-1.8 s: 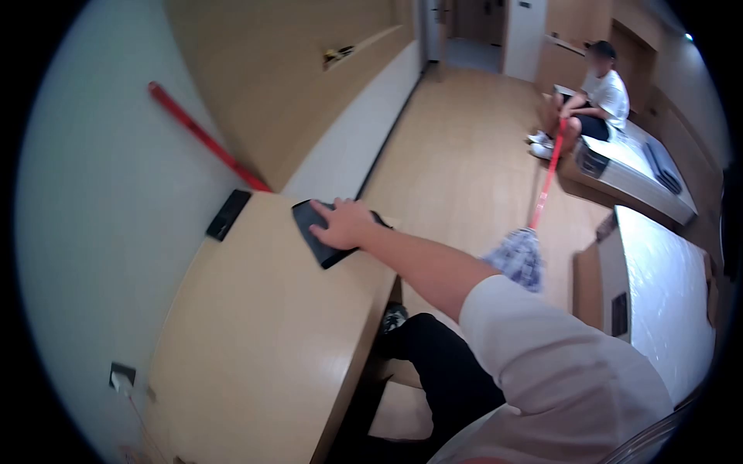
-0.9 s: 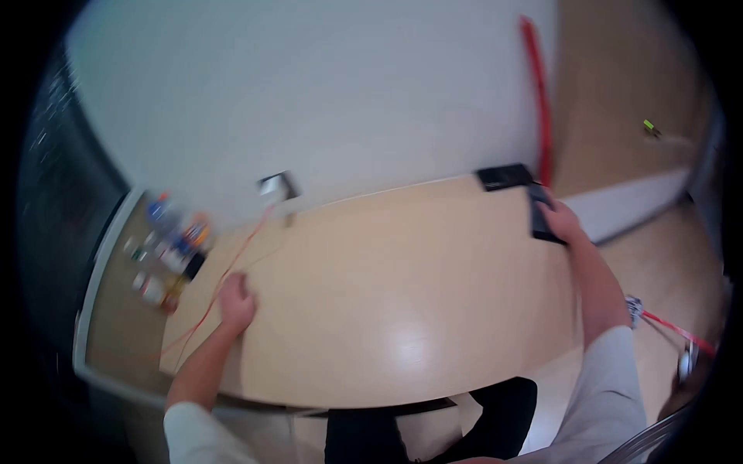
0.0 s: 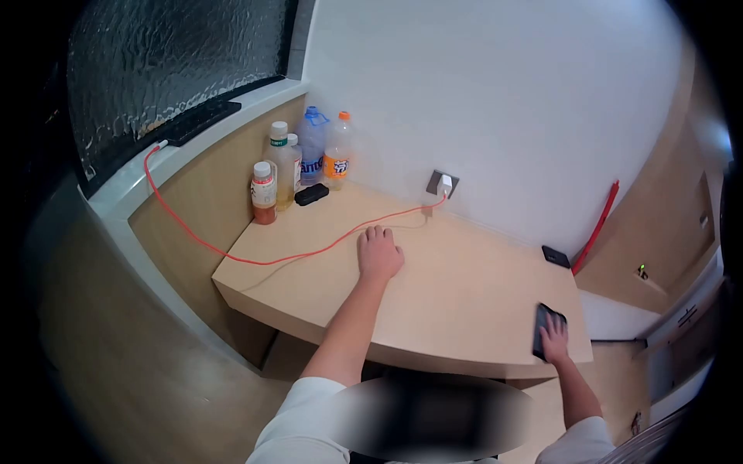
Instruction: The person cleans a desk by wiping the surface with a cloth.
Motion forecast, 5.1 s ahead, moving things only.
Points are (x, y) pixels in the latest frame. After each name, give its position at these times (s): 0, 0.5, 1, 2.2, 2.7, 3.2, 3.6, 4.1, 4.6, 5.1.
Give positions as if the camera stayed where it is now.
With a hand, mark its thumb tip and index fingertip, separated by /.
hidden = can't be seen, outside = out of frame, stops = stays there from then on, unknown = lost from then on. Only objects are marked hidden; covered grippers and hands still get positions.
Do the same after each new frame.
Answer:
dark grey folded cloth: (549, 332) (455, 325) (526, 337) (567, 293) (570, 303) (581, 352) (574, 341) (571, 305) (566, 291) (573, 317)
left hand: (393, 246)/(384, 235) (497, 299)/(513, 284) (641, 426)/(670, 412) (383, 269)/(376, 245) (385, 266)/(374, 245) (386, 265)/(373, 249) (365, 266)/(357, 248) (370, 268)/(362, 249) (379, 270)/(366, 253) outside
right hand: (540, 332)/(547, 316) (440, 327)/(445, 300) (520, 334)/(526, 315) (567, 289)/(574, 281) (568, 302)/(576, 293) (580, 349)/(589, 337) (573, 335)/(582, 325) (570, 299)/(578, 292) (566, 289)/(571, 284) (573, 324)/(575, 312)

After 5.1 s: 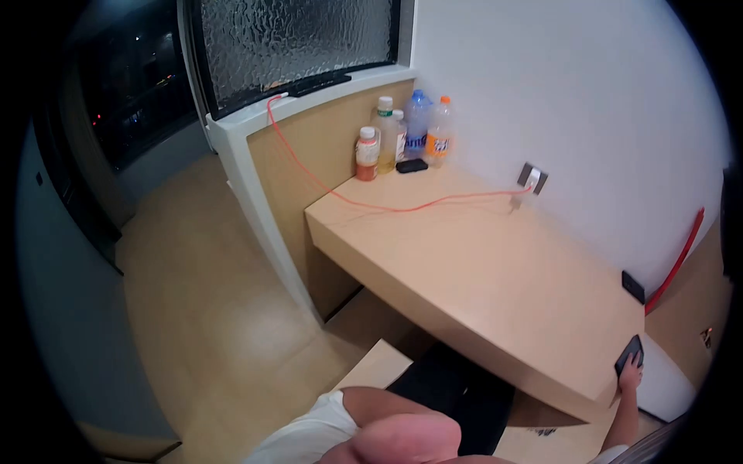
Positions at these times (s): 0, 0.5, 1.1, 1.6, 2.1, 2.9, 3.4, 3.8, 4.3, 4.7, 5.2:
left hand: (384, 434)/(378, 442) outside outside outside/(584, 460) (589, 437)/(614, 420) (596, 376)/(641, 351) (621, 344)/(658, 316) (595, 400)/(648, 363) (600, 345)/(655, 283) (408, 104)/(417, 96) (390, 111)/(397, 105)
right hand: (627, 367)/(633, 354) (627, 360)/(637, 354) stops

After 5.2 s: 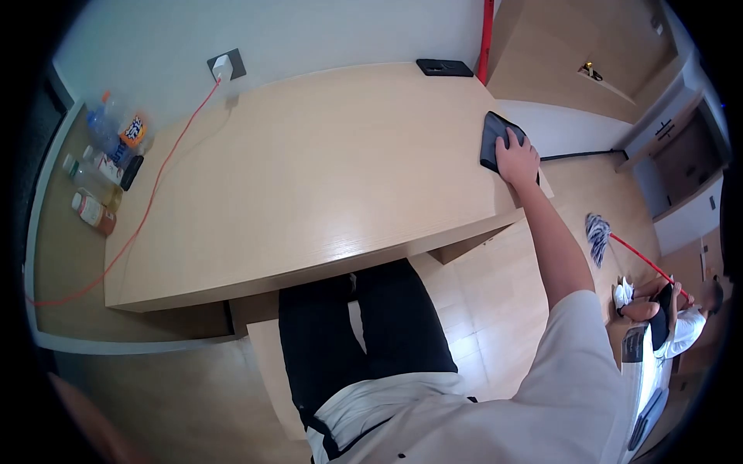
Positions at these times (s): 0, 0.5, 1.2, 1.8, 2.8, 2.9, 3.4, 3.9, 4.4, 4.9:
dark grey folded cloth: (504, 144) (505, 144) (504, 150) (330, 131) (483, 120) (479, 114) (306, 128) (275, 151) (483, 118) (479, 104)

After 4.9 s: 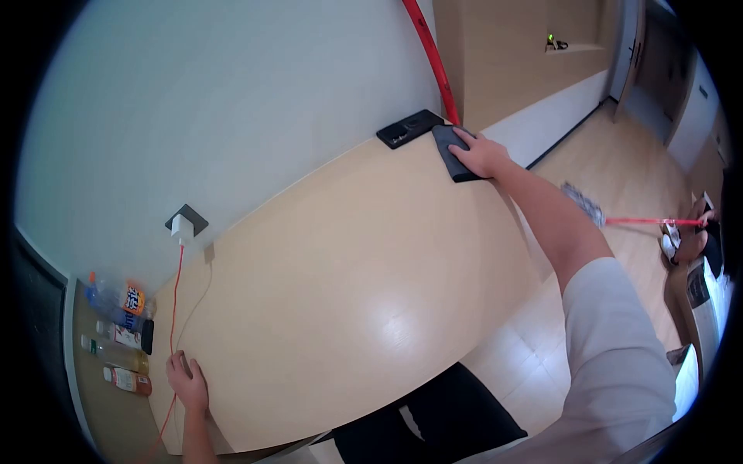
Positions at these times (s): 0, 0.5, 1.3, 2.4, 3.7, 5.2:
dark grey folded cloth: (462, 153) (493, 171) (550, 232) (458, 151) (367, 378) (449, 300)
left hand: (192, 363)/(181, 353) (192, 363)/(181, 356) (198, 378)/(189, 370) (196, 379)/(185, 371) (360, 424)/(355, 409) (243, 395)/(221, 385)
right hand: (451, 148)/(458, 127) (487, 168)/(494, 146) (540, 234)/(551, 198) (450, 148)/(448, 127) (437, 400)/(422, 387) (417, 335)/(416, 290)

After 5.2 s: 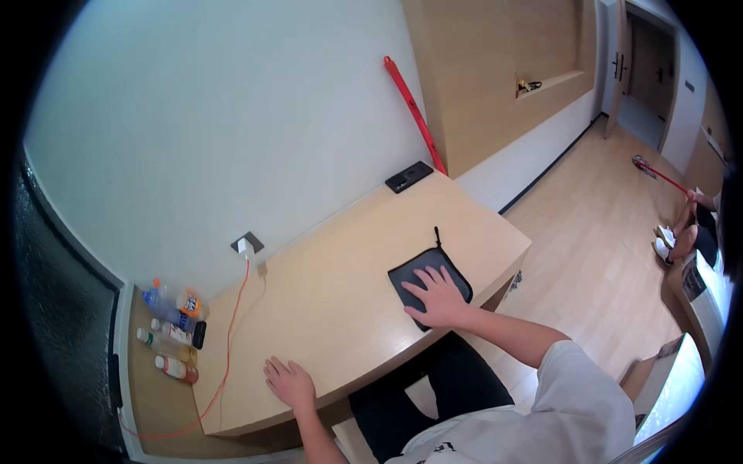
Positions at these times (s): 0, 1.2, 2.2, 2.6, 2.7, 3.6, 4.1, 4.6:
dark grey folded cloth: (430, 287) (459, 228) (460, 238) (452, 212) (455, 215) (483, 225) (447, 191) (391, 247)
right hand: (410, 308)/(410, 282) (440, 240)/(445, 218) (439, 243)/(441, 222) (432, 212)/(443, 195) (435, 217)/(446, 200) (464, 217)/(468, 198) (434, 190)/(434, 175) (384, 251)/(379, 235)

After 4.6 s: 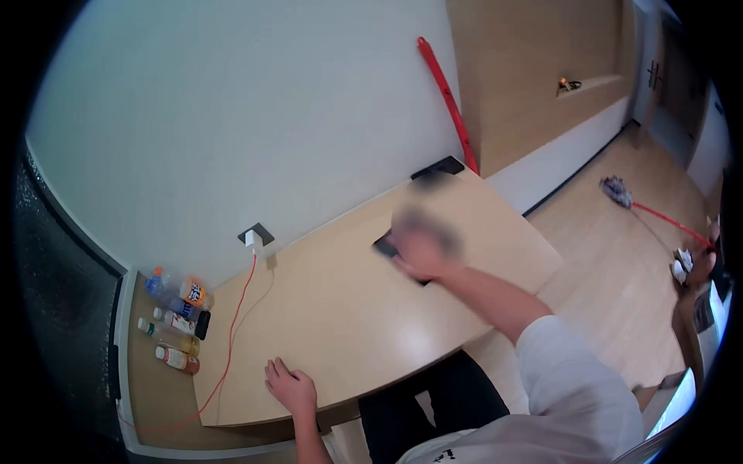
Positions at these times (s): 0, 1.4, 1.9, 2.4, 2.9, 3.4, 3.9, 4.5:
dark grey folded cloth: (412, 251) (480, 198) (437, 233) (373, 329) (494, 214) (471, 201) (529, 260) (458, 203)
right hand: (405, 255)/(400, 236) (466, 195)/(470, 180) (418, 243)/(415, 221) (363, 340)/(353, 323) (477, 219)/(476, 199) (457, 207)/(455, 189) (512, 265)/(507, 242) (438, 208)/(439, 190)

